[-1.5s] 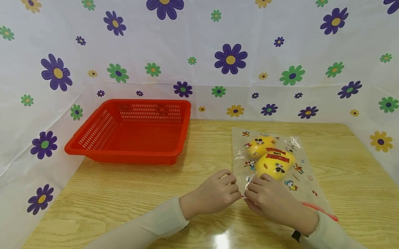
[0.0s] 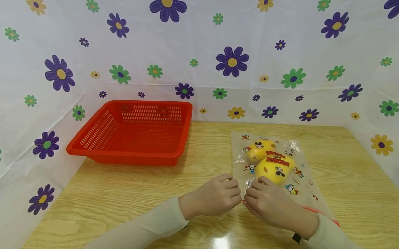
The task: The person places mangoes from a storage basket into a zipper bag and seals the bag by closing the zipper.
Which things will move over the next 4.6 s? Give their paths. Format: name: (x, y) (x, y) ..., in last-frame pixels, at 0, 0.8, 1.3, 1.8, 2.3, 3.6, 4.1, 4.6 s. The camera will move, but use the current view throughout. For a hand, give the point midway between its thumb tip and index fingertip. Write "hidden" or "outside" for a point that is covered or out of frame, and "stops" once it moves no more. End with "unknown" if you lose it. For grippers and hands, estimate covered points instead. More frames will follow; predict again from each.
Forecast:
clear cartoon-printed zipper bag with mangoes: (276, 174) (273, 173) (273, 172) (272, 172) (271, 171) (267, 169) stops
left hand: (228, 192) (228, 189) (230, 188) (226, 188) (224, 187) (217, 183) (215, 182) (212, 180)
right hand: (236, 196) (239, 194) (239, 193) (241, 193) (242, 193) (245, 192) stops

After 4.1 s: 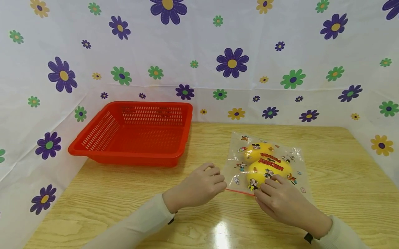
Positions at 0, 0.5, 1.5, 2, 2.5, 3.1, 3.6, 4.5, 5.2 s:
clear cartoon-printed zipper bag with mangoes: (266, 169) (265, 169) (264, 169) (262, 169) (262, 168) (260, 168) (258, 167) (254, 163) (253, 163)
left hand: (215, 182) (213, 180) (208, 174) (205, 170) (204, 168) (202, 164) (199, 160) (197, 152) (194, 150)
right hand: (245, 193) (246, 192) (249, 191) (250, 191) (253, 192) (254, 191) (257, 193) (261, 194) (264, 193)

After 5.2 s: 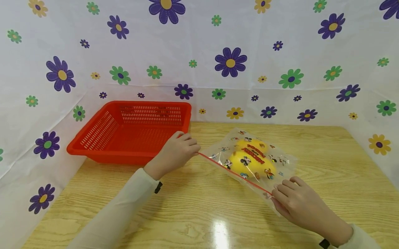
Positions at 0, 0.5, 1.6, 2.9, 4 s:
left hand: (192, 150) (188, 149) (188, 155) (201, 164) (205, 151)
right hand: (262, 192) (264, 192) (270, 189) (282, 172) (280, 155)

